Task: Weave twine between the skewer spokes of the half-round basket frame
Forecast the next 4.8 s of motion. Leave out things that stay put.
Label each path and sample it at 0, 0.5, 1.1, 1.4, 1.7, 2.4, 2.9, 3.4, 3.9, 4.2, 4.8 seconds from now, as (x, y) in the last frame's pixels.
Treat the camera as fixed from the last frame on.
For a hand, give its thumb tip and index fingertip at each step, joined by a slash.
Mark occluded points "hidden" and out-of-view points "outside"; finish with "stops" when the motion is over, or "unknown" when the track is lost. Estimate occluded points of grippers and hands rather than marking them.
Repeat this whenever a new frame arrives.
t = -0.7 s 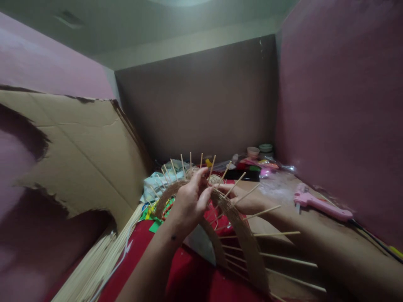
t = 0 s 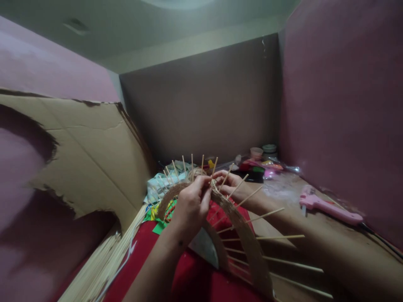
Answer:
half-round skewer basket frame: (217, 223) (214, 224) (212, 218) (207, 183) (207, 173) (218, 180) (219, 182) (215, 189) (216, 190) (215, 190) (213, 194)
strand of brown twine: (213, 182) (209, 179) (209, 181) (192, 155) (183, 149) (194, 149) (193, 149) (191, 146) (185, 145) (184, 143) (181, 158)
left hand: (211, 189)/(215, 182) (204, 183)/(211, 177) (206, 178)/(207, 183) (184, 156)/(187, 158) (177, 151)/(180, 153) (185, 153)/(190, 154) (175, 154)/(185, 138) (160, 137)/(169, 141) (156, 141)/(159, 144) (155, 138)/(158, 141) (164, 169)/(168, 171)
right hand: (214, 190)/(213, 183) (206, 189)/(204, 177) (208, 194)/(204, 184) (224, 200)/(215, 192) (223, 212)/(211, 195) (240, 204)/(229, 188) (244, 205)/(234, 197) (245, 208)/(231, 197) (243, 208)/(231, 199) (242, 207)/(230, 200) (246, 206)/(233, 208)

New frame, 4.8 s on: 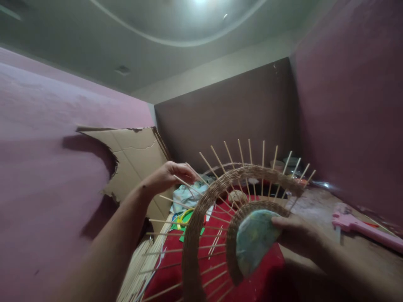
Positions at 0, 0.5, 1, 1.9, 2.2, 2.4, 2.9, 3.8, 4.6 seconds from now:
half-round skewer basket frame: (236, 206) (239, 206) (240, 206) (242, 204) (242, 203) (242, 202) (242, 200) (246, 194) (248, 188)
strand of brown twine: (208, 172) (212, 187) (211, 184) (210, 180) (205, 179) (206, 178) (206, 179) (206, 183) (205, 177)
left hand: (195, 182)/(197, 183) (215, 209)/(219, 211) unknown
right hand: (270, 219)/(256, 220) (272, 219)/(257, 207) (271, 217)/(261, 219) (273, 213)/(265, 213) (273, 212)/(267, 212) (272, 211)/(266, 212) (273, 210)/(266, 210) (277, 205)/(268, 200) (275, 202)/(268, 197)

